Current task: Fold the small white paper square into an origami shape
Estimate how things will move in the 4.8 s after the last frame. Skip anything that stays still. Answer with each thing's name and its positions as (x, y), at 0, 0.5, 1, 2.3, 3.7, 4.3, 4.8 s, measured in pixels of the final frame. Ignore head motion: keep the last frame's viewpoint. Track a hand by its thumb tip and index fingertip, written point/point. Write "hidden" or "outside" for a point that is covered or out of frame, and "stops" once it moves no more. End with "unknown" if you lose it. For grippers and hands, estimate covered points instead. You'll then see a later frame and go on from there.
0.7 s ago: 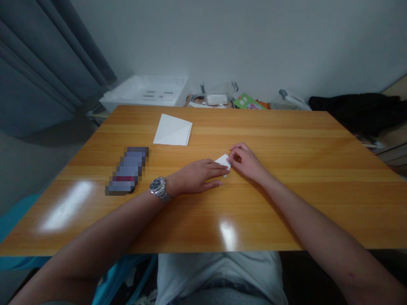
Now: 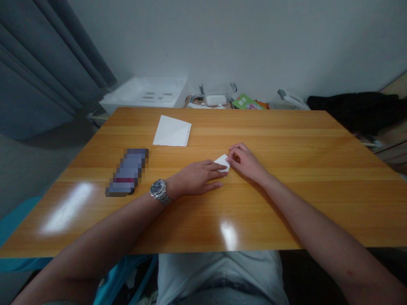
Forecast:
right hand: (228, 158)/(230, 159) (228, 164)/(228, 151) stops

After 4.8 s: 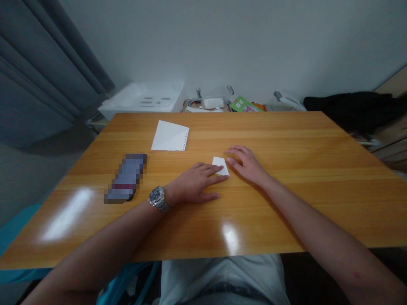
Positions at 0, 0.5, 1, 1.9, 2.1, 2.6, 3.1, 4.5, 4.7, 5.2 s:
left hand: (219, 197)/(229, 179) (217, 183)/(218, 172) (216, 179)/(214, 175) (215, 174)/(213, 173) (214, 172)/(212, 171) (213, 170)/(211, 169) (216, 177)/(219, 171) (219, 186)/(222, 173) stops
right hand: (229, 159)/(225, 153) (225, 170)/(220, 165) (224, 171)/(218, 167) (222, 173)/(219, 173) (222, 172)/(219, 170) (222, 171)/(219, 170) (226, 169)/(221, 169) (228, 172)/(219, 167) (230, 169)/(222, 166) (230, 168)/(222, 163)

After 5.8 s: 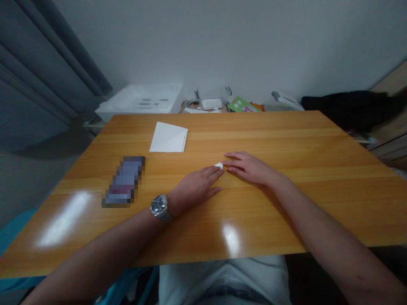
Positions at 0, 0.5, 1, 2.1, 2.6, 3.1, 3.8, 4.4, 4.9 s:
left hand: (221, 189)/(224, 172) (221, 189)/(223, 173) (220, 189)/(222, 173) (217, 188)/(221, 172) (217, 187)/(220, 170) (217, 187)/(221, 171) (219, 187)/(222, 171) (214, 180)/(220, 171) (216, 183)/(220, 170)
right hand: (230, 169)/(223, 164) (229, 173)/(222, 164) (229, 168)/(223, 160) (228, 170)/(218, 161) (226, 176)/(217, 163) (226, 177)/(217, 163) (227, 177)/(218, 162) stops

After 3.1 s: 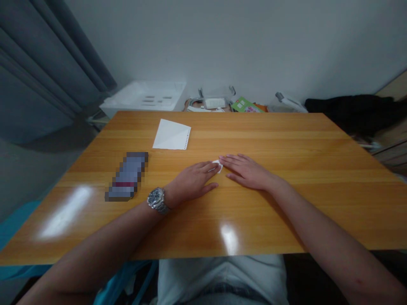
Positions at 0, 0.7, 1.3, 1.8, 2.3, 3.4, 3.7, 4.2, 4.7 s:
left hand: (218, 186)/(222, 169) (220, 185)/(223, 169) (215, 179)/(222, 170) (217, 182)/(221, 169) (217, 184)/(222, 169) (216, 175)/(218, 166) (214, 173)/(218, 167) (211, 170)/(213, 162) (212, 171)/(217, 162)
right hand: (227, 176)/(218, 161) (228, 176)/(219, 161) (229, 182)/(220, 163) (228, 179)/(220, 162) (228, 173)/(223, 156) (225, 173)/(220, 172) (224, 170)/(220, 170) stops

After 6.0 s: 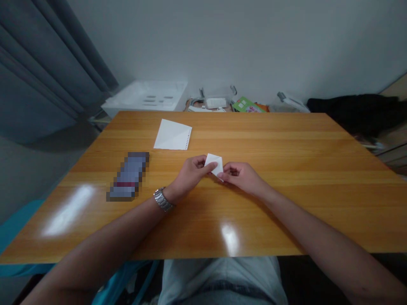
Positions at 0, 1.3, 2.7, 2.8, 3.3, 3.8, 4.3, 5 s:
small white folded origami paper: (215, 165) (219, 171) (219, 173) (219, 173) (219, 172) stops
right hand: (218, 174)/(220, 177) (222, 167)/(224, 168) (222, 168)/(223, 168) (222, 167)/(223, 168) (226, 163)/(223, 168) (225, 166)/(223, 168) (225, 165)/(223, 169) (226, 165)/(222, 165)

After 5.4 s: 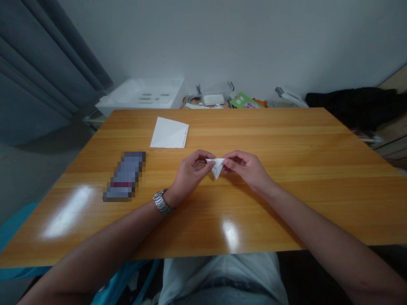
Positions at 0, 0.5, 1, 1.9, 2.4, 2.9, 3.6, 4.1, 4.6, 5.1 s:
left hand: (216, 163)/(213, 159) (216, 163)/(213, 159) (218, 164)/(215, 162) (218, 167)/(215, 168) (217, 165)/(215, 165) (218, 166)/(217, 167) (217, 161)/(215, 164) (214, 167)/(215, 162) (213, 171)/(214, 169) (214, 171)/(215, 168)
right hand: (224, 162)/(223, 162) (224, 160)/(223, 164) (222, 164)/(221, 167) (220, 168)/(221, 171) (224, 165)/(222, 166) stops

